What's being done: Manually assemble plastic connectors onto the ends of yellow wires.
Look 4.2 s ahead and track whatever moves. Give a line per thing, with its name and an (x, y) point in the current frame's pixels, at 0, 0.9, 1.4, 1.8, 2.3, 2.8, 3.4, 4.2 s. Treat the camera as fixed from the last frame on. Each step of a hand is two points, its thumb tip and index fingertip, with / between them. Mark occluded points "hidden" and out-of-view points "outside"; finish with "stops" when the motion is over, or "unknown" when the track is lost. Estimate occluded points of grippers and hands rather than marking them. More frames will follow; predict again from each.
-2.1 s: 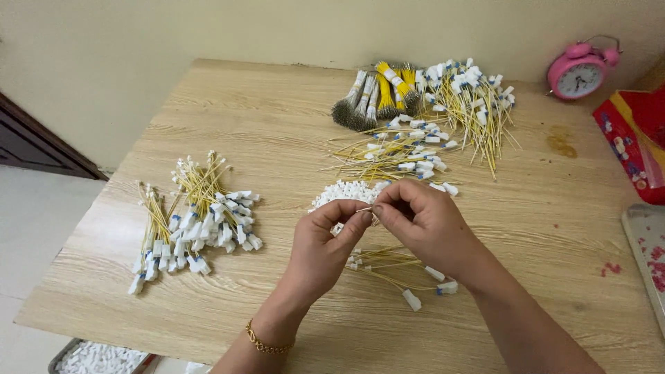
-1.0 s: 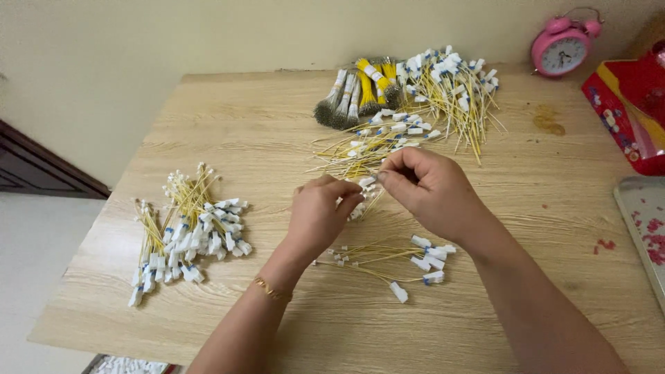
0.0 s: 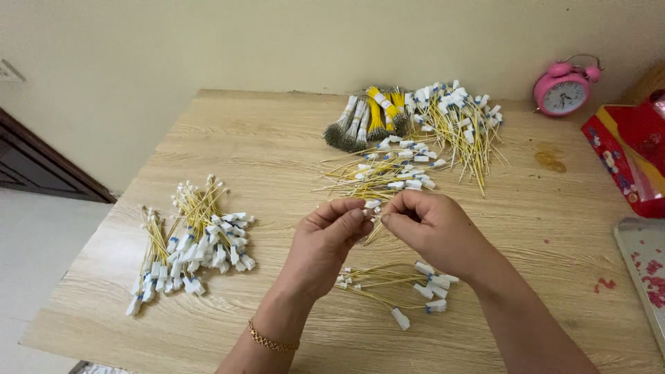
yellow and white wire with white-blue plug: (379, 215) (374, 220) (375, 222) (389, 228) (396, 229) (392, 228) hidden hidden
small white plastic connector: (366, 212) (367, 221) (367, 222) (366, 225) (368, 227) hidden hidden hidden
left hand: (359, 214)/(359, 203) (361, 223)/(364, 221) (358, 225)/(363, 222) (356, 227)/(364, 220) (357, 226)/(365, 220) (363, 228)/(368, 222) (351, 263)/(353, 251) (354, 250)/(354, 233)
right hand: (388, 225)/(387, 231) (380, 228)/(380, 230) (382, 228)/(381, 231) (381, 232)/(379, 235) (381, 233)/(387, 242) (375, 233)/(381, 238) (418, 185)/(411, 189) (404, 196)/(410, 200)

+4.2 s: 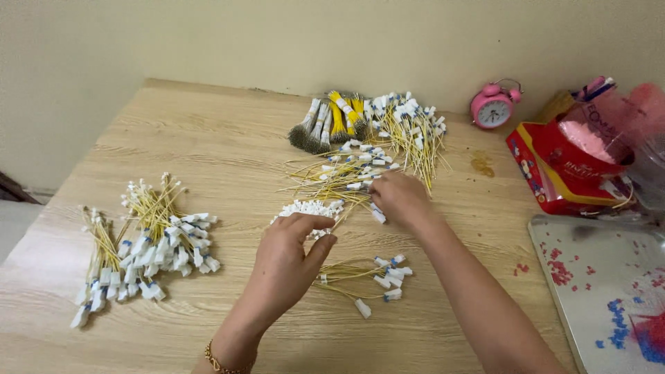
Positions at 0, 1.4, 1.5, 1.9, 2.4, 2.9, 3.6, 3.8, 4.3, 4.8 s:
yellow and white wire with white-blue plug: (364, 189) (312, 219) (313, 223) (326, 225) (324, 229) (324, 231) (331, 225) (331, 219) (332, 220) (326, 223)
left hand: (333, 242)/(332, 227) (308, 229)/(309, 229) (309, 228)/(311, 225) (318, 231)/(320, 227) (320, 233)/(325, 230) (315, 230)/(317, 232) (303, 220)/(311, 221) (319, 242)/(322, 236) (320, 234)/(322, 231) (311, 229)/(319, 219)
right hand: (371, 193)/(376, 197) (320, 223)/(318, 211) (320, 227)/(314, 220) (331, 229)/(330, 227) (331, 233)/(330, 234) (332, 238)/(331, 240) (334, 230)/(334, 233) (337, 225)/(336, 227) (336, 227)/(338, 229) (329, 228)/(332, 232)

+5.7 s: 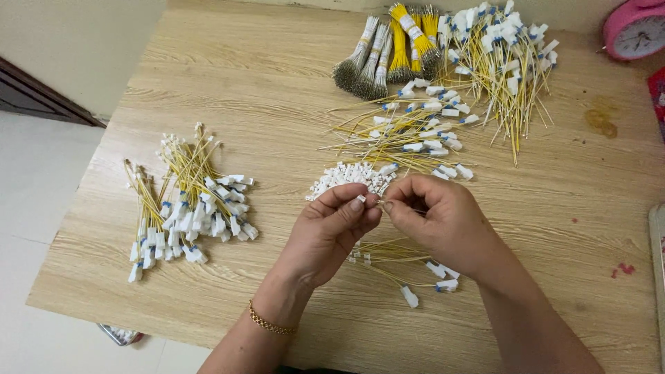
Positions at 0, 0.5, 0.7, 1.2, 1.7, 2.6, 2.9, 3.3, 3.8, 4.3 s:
yellow and white wire with white-blue plug: (382, 203) (402, 211) (402, 212) (402, 212) (402, 213) (385, 245) hidden hidden hidden hidden
yellow and white wire with white-blue plug: hidden hidden hidden hidden hidden hidden (422, 168) (427, 164) (434, 199) (374, 203)
left hand: (357, 202)/(362, 186) (347, 197)/(359, 193) (350, 199)/(360, 189) (353, 200)/(365, 200) (357, 203)/(366, 203) (371, 248)/(376, 248) (366, 251)/(363, 238) (386, 201)/(379, 175) (387, 211)/(388, 215) (368, 212)/(365, 213)
right hand: (389, 212)/(390, 214) (379, 214)/(383, 217) (380, 214)/(385, 216) (384, 219)/(390, 217) (386, 216)/(392, 220) (389, 247)/(390, 247) (445, 185)/(453, 184) (465, 182)/(474, 181) (476, 207)/(487, 194) (377, 213)/(379, 210)

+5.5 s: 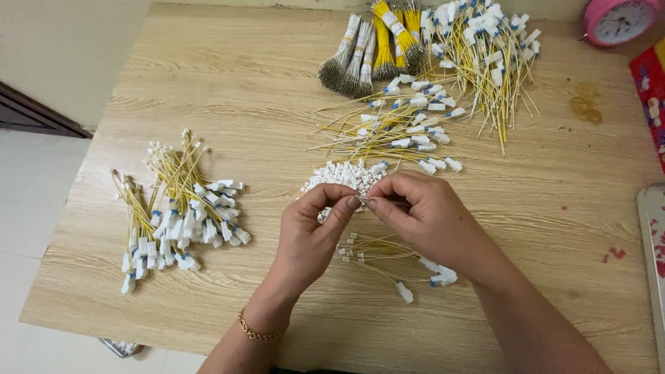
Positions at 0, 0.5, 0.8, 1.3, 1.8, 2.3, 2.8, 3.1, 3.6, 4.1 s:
yellow and white wire with white-blue plug: (366, 198) (374, 187) (407, 164) (414, 164) (400, 186) (389, 206) (392, 207) (394, 207) (395, 212) (387, 213)
small white plastic connector: hidden hidden hidden hidden hidden (354, 199) (359, 204) (359, 204) (364, 207) (369, 212)
left hand: (355, 199)/(359, 197) (357, 183)/(362, 186) (378, 185)/(375, 174) (384, 176)/(383, 176) (368, 177)/(370, 165) (344, 196)/(354, 190) (351, 204)/(358, 194) (350, 205)/(358, 195) (355, 208)/(360, 200) (361, 213)/(370, 205)
right hand: (372, 203)/(373, 207) (384, 192)/(383, 194) (413, 172)/(410, 177) (423, 173)/(421, 176) (410, 195)/(406, 198) (375, 206)/(379, 217) (375, 207)/(379, 218) (375, 210)/(381, 218) (378, 215)/(383, 220) (379, 219)/(384, 227)

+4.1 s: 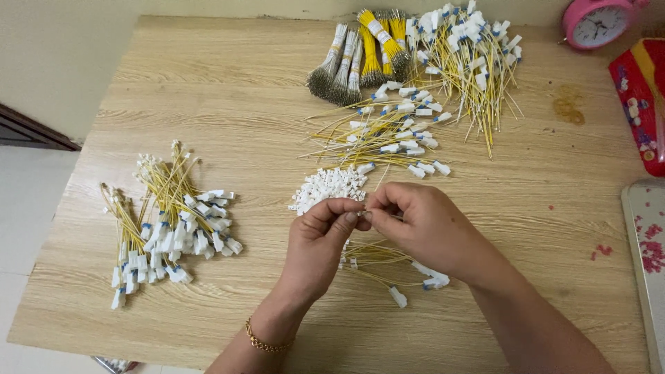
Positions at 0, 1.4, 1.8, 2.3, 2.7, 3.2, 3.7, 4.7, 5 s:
yellow and white wire with white-blue plug: hidden (389, 154) (388, 156) (386, 150) (378, 141) (395, 178) (377, 200) (358, 205) (359, 204)
left hand: (353, 215)/(361, 207) (337, 242)/(343, 234) (338, 225)/(342, 210) (353, 209)/(357, 192) (347, 184)/(342, 153) (363, 188)/(362, 176) (380, 208)/(380, 208) (353, 214)/(356, 208) (352, 209)/(357, 205)
right hand: (370, 220)/(376, 227) (422, 164)/(422, 160) (422, 157)/(425, 160) (409, 156)/(418, 151) (420, 144)/(420, 132) (429, 158)/(430, 163) (396, 199)/(400, 193) (367, 208)/(364, 207) (370, 207)/(367, 213)

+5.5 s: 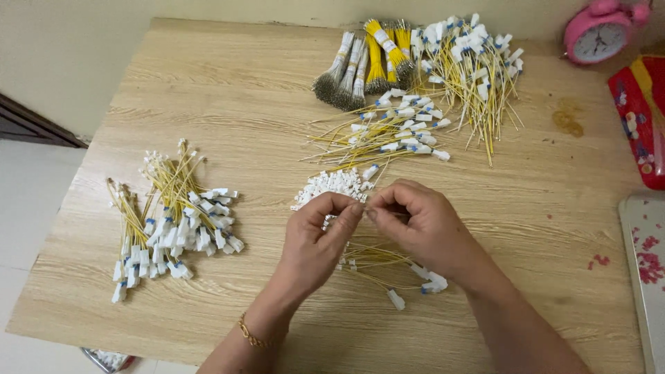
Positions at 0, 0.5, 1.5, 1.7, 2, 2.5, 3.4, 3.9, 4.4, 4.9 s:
yellow and white wire with white-blue plug: (366, 209) (414, 166) (363, 213) (364, 216) (368, 217) (376, 218) (391, 219) (390, 219) (378, 225) (388, 237)
small white plastic connector: hidden hidden (345, 209) (349, 213) (353, 215) (356, 219) (356, 218) (359, 219) hidden hidden
left hand: (353, 203)/(359, 206) (370, 183)/(369, 185) (342, 215)/(345, 200) (345, 220)/(344, 208) (347, 220)/(347, 210) (349, 223)/(350, 213) (353, 221)/(354, 209) (355, 222)/(358, 212) (358, 228)/(361, 221) (335, 254)/(341, 242)
right hand: (375, 217)/(374, 216) (426, 173)/(423, 177) (371, 222)/(375, 227) (372, 223)/(377, 229) (372, 224)/(377, 232) (373, 225)/(381, 234) (376, 228)/(383, 234) (376, 223)/(381, 228) (365, 228)/(375, 237) (439, 152)/(438, 148)

